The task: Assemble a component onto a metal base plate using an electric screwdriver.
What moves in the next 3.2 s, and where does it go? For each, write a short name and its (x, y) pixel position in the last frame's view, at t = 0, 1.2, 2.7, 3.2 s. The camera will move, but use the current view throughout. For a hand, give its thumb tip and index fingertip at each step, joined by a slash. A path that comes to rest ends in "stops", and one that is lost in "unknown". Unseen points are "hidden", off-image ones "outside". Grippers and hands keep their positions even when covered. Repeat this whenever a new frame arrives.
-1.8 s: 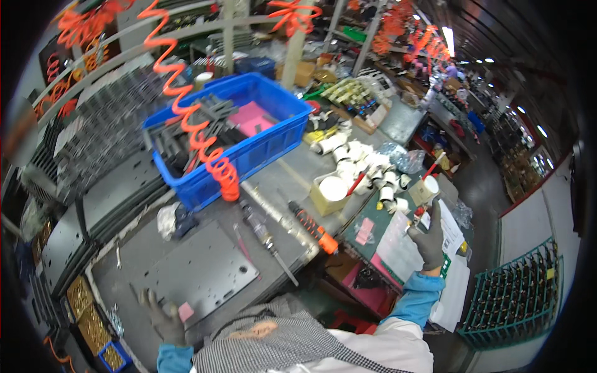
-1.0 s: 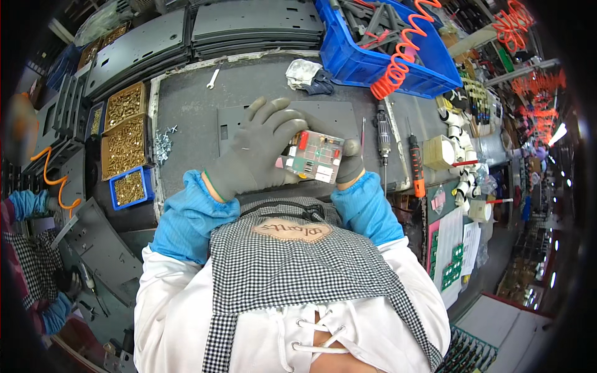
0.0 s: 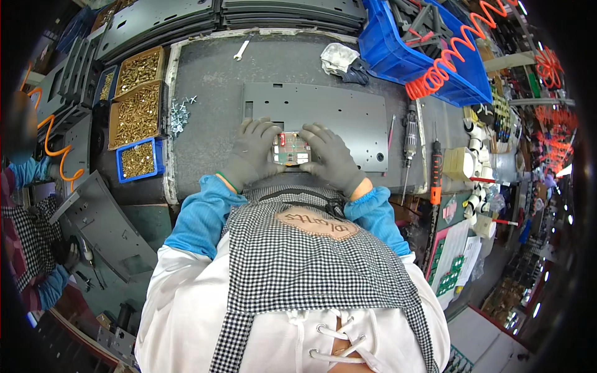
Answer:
left hand: (281, 166)/(280, 130) (275, 172)/(278, 133) (256, 153)/(236, 124) (240, 155)/(230, 151)
right hand: (307, 167)/(302, 132) (298, 170)/(299, 143) (416, 150)/(410, 136) (393, 146)/(391, 137)

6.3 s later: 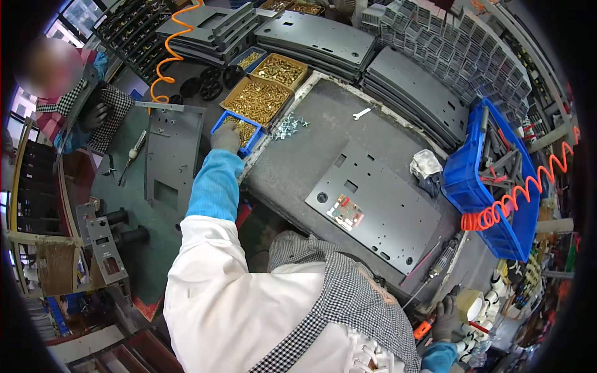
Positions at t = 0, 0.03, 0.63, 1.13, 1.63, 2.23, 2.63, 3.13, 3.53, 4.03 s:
orange electric screwdriver: (425, 325) (425, 325) (466, 298) (430, 226) (412, 231) (418, 227) (417, 234) (385, 231) (384, 228) (372, 223)
left hand: (238, 133)/(234, 131) (238, 132)/(234, 130) (236, 128)/(234, 127) (332, 175)/(338, 191) (334, 176)/(337, 197) (337, 179)/(341, 197) (332, 196)/(336, 173) (326, 223)/(354, 190) stops
right hand: (437, 313)/(440, 302) (437, 312)/(441, 301) (468, 296)/(487, 271) (439, 237)/(463, 209) (395, 228)/(445, 208) (407, 217)/(445, 206) (402, 222)/(442, 214) (360, 220)/(403, 210) (357, 218)/(399, 207) (343, 219)/(383, 199)

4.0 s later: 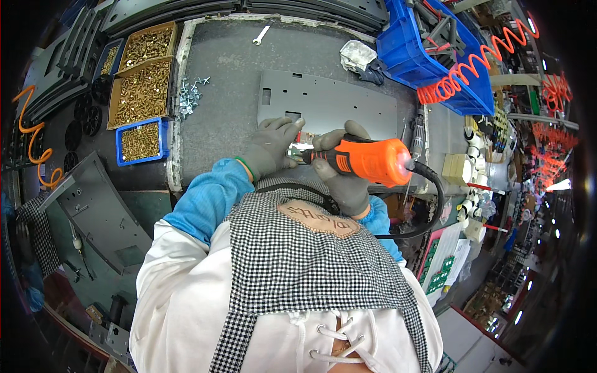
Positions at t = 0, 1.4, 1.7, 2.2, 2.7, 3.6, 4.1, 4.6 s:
orange electric screwdriver: (359, 159) (423, 184) (451, 167) (423, 154) (417, 139) (394, 137) (384, 136) (369, 125)
left hand: (294, 163)/(301, 121) (205, 81)/(202, 75) (223, 87)/(224, 85) (293, 150)/(300, 137) (294, 155)/(300, 143) (309, 151)/(315, 133) (297, 164)/(303, 123) (296, 163)/(300, 123)
right hand: (315, 164)/(351, 121) (394, 185)/(427, 141) (450, 169)/(468, 127) (411, 153)/(433, 110) (391, 138)/(414, 95) (369, 130)/(395, 111) (346, 136)/(376, 106) (321, 138)/(351, 99)

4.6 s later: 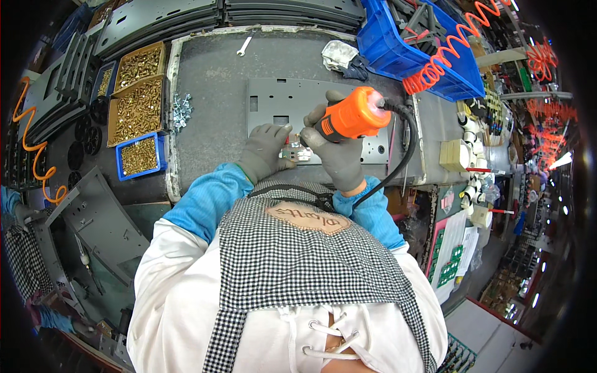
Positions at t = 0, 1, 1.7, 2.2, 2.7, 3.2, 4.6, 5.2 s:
orange electric screwdriver: (350, 117) (342, 110) (341, 113) (341, 101) (467, 181) (436, 169) (414, 167) (433, 167)
white cylindrical component with bracket: hidden hidden hidden hidden hidden hidden (457, 117) (348, 136)
left hand: (290, 166)/(289, 127) (291, 149)/(295, 143) (294, 150)/(295, 145) (289, 149)/(291, 137) (237, 150)/(225, 142) (249, 140)/(232, 130) (441, 109)/(439, 109) (320, 132)/(319, 130)
right hand: (305, 135)/(329, 95) (306, 135)/(317, 87) (301, 133)/(305, 105) (316, 129)/(325, 87) (450, 179)/(465, 160) (435, 164)/(435, 153) (413, 164)/(417, 157) (430, 158)/(436, 151)

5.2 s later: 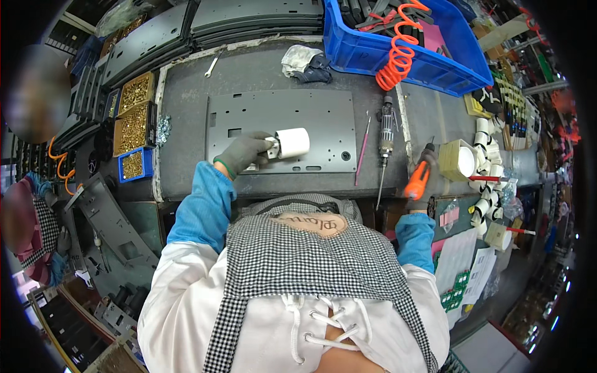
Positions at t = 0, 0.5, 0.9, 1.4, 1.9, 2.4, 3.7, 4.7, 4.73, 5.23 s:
orange electric screwdriver: (420, 174) (479, 213) (376, 159) (356, 186) (368, 189) (404, 179) (412, 167) (368, 134) (367, 132) (373, 128)
white cylindrical component with bracket: (288, 144) (309, 151) (309, 151) (309, 151) (309, 151) (309, 151) (310, 150) (314, 154) stops
left hand: (270, 142)/(274, 140) (279, 142)/(272, 133) (144, 129)/(135, 125) (145, 129)/(143, 124) (132, 127)/(133, 123) (192, 112)/(202, 109) (305, 168)/(299, 137) (297, 169)/(298, 143) (296, 169)/(298, 145) (296, 166)/(298, 148)
right hand: (417, 163)/(423, 155) (471, 198)/(480, 171) (363, 152)/(391, 102) (339, 181)/(378, 131) (353, 193)/(393, 134) (411, 189)/(433, 126) (398, 151)/(426, 139) (330, 146)/(350, 108) (331, 145)/(351, 107) (333, 141)/(355, 107)

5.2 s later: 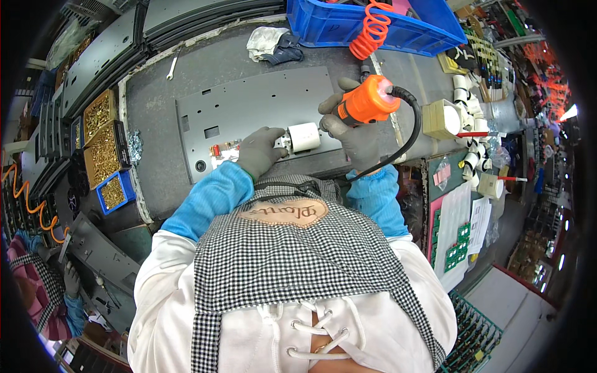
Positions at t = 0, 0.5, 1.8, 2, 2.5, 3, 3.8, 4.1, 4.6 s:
orange electric screwdriver: (366, 103) (359, 99) (352, 140) (355, 133) (359, 141) (336, 144) (328, 133) (317, 113) (310, 129)
white cylindrical component with bracket: (300, 138) (303, 138) (288, 144) stops
left hand: (284, 152)/(283, 134) (283, 147)/(277, 131) (246, 142)/(259, 140) (250, 141)/(263, 138) (260, 139)/(273, 142) (262, 160)/(272, 145) (264, 141)/(275, 136) (265, 145)/(275, 143) (270, 160)/(280, 153)
right hand: (326, 122)/(342, 83) (323, 122)/(335, 83) (332, 140)/(355, 94) (341, 126)/(357, 92) (344, 135)/(350, 110) (291, 149)/(325, 106) (283, 147)/(301, 111) (278, 143)/(291, 98) (289, 170)/(288, 79)

